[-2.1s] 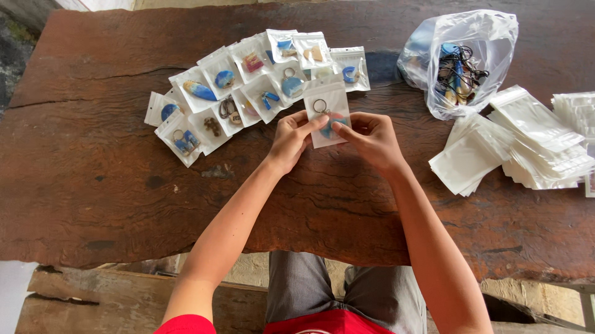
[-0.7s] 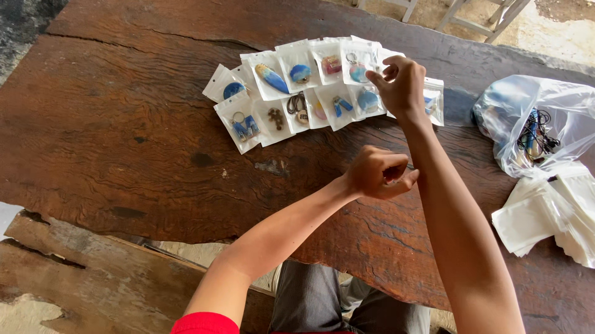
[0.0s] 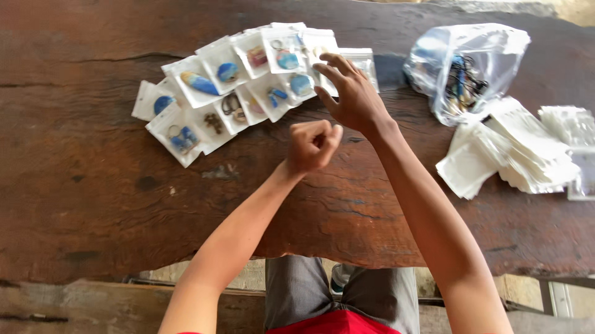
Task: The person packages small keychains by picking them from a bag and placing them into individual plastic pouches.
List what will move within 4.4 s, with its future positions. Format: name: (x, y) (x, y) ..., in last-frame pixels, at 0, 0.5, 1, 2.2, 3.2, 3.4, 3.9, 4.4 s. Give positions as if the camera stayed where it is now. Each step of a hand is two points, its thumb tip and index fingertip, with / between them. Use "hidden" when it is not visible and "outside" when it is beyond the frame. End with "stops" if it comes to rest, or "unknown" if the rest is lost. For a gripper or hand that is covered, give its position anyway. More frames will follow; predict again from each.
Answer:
round blue and cream resin charm: hidden hidden hidden hidden (366, 115) (360, 121) (358, 128) (363, 120)
left hand: (337, 129)/(322, 151) (354, 117)/(342, 146) (363, 114)/(353, 145) (367, 108)/(350, 138) (359, 114)/(358, 105) (357, 113)/(360, 104) (360, 123)/(356, 119) (360, 116)/(356, 110)
right hand: (316, 89)/(313, 68) (431, 98)/(462, 77) (428, 112)/(443, 80) (450, 54)/(455, 59) (372, 128)/(379, 95) (358, 134)/(370, 99) (362, 142)/(372, 121) (377, 123)/(374, 115)

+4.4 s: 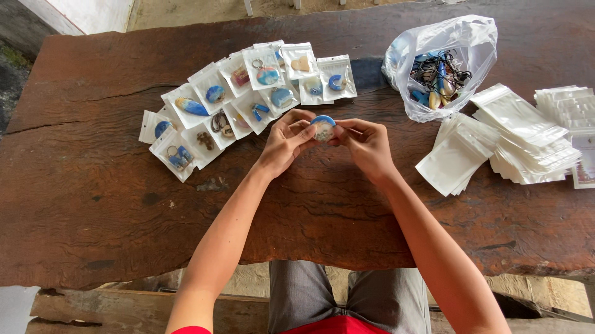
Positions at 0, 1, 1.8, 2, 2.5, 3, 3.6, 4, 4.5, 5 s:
round blue and cream resin charm: (323, 128) (327, 131) (324, 130) (322, 129) (320, 131) (321, 150) stops
white zip pouch with clear front: hidden hidden hidden hidden hidden (452, 167) (459, 157) (461, 158) (452, 153) (307, 119)
left hand: (316, 124)/(313, 119) (326, 133)/(323, 125) (322, 125)/(323, 123) (319, 127)/(318, 124) (319, 124)/(316, 117) (329, 134)/(327, 129) (328, 139)/(328, 141) (322, 140)/(323, 143) (322, 141)/(320, 145) (307, 141)/(299, 148)
right hand: (334, 129)/(331, 122) (338, 125)/(335, 126) (342, 120)/(337, 128) (334, 128)/(331, 127) (347, 122)/(339, 130) (451, 127)/(448, 118) (476, 155)/(475, 147) (475, 156)/(478, 142) (481, 149)/(485, 143) (337, 128)/(332, 127)

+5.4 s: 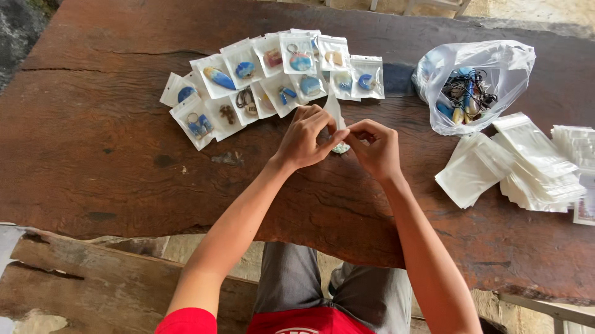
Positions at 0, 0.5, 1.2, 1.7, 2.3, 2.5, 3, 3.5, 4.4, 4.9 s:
white zip pouch with clear front: (334, 116) (353, 120) (358, 113) (355, 117) (357, 119) (347, 120) (357, 122) (340, 124) (340, 125) (314, 100)
left hand: (345, 132)/(332, 133) (345, 130)/(338, 139) (353, 132)/(345, 141) (351, 132)/(343, 141) (342, 135)/(332, 143) (341, 134)/(332, 143) (357, 134)/(363, 111) (354, 148)/(353, 108) (350, 143)/(345, 108) (334, 110)/(309, 80)
right hand: (344, 134)/(345, 131) (347, 138)/(349, 137) (351, 139)/(356, 143) (355, 137)/(358, 145) (357, 140)/(360, 147) (362, 133)/(361, 137) (367, 133)/(356, 133) (365, 137)/(342, 134) (378, 122)/(354, 116) (342, 153)/(349, 129)

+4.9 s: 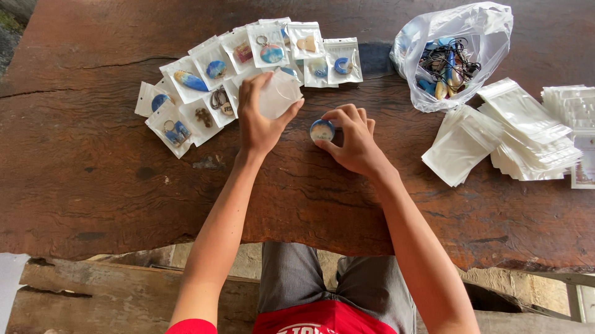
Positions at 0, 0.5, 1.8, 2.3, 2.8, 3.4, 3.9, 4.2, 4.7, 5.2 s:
round blue and cream resin charm: (322, 132) (347, 102) (322, 118) (320, 123) (317, 126) (318, 123) (322, 116) (319, 119) stops
white zip pouch with clear front: (278, 94) (296, 106) (312, 120) (314, 124) (314, 125) (315, 122) stops
left hand: (302, 102)/(271, 73) (318, 117)/(295, 85) (331, 137)/(316, 101) (330, 143)/(322, 104) (331, 142)/(323, 105) (337, 143)/(317, 88) (318, 124)/(310, 115) (316, 124)/(308, 119) (324, 127)/(316, 120) (328, 143)/(322, 115)
right hand: (319, 145)/(323, 119) (364, 95)/(357, 94) (333, 116)/(340, 107) (332, 121)/(339, 105) (330, 127)/(338, 107) (332, 127)/(346, 97) (335, 116)/(348, 112) (337, 125)/(336, 113) (335, 132)/(334, 123) (332, 126)/(331, 118)

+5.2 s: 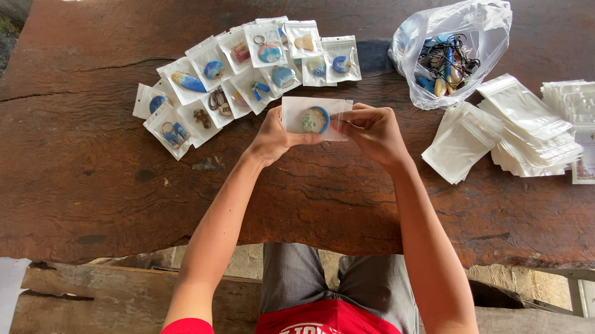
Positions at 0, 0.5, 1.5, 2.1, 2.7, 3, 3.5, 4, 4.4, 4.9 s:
round blue and cream resin charm: (314, 120) (313, 118) (322, 124) (326, 130) (323, 137) (321, 139) (322, 137) (315, 126) (331, 107) (337, 100)
white zip pouch with clear front: (316, 119) (316, 119) (325, 120) (328, 125) (324, 132) (321, 133) (322, 132) (314, 119) (329, 100) (337, 92)
left hand: (327, 142)/(321, 114) (325, 140)/(319, 116) (315, 115)/(320, 116) (325, 117)/(328, 123) (325, 111)/(323, 113) (321, 113)/(321, 116) (322, 111)/(320, 116) (294, 102)/(301, 102) (326, 117)/(322, 110) (328, 117)/(326, 109)
right hand: (330, 125)/(329, 117) (334, 123)/(328, 118) (338, 110)/(344, 100) (334, 109)/(336, 103) (327, 118)/(330, 121) (324, 117)/(326, 125) (329, 110)/(338, 128) (322, 118)/(324, 122) (339, 107)/(341, 105) (346, 107)/(349, 101)

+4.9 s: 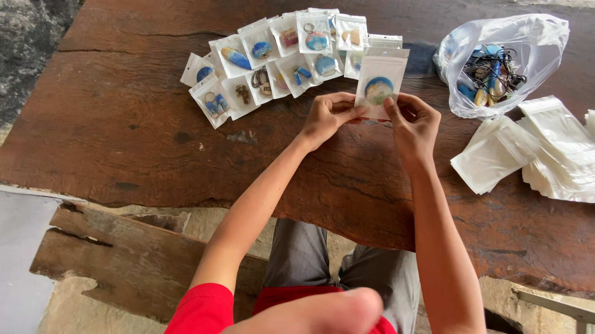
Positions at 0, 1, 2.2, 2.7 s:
left hand: (367, 106)/(366, 98) (377, 96)/(375, 94) stops
right hand: (386, 99)/(390, 95) (385, 94)/(388, 90) (380, 102)/(404, 73) (377, 105)/(386, 83)

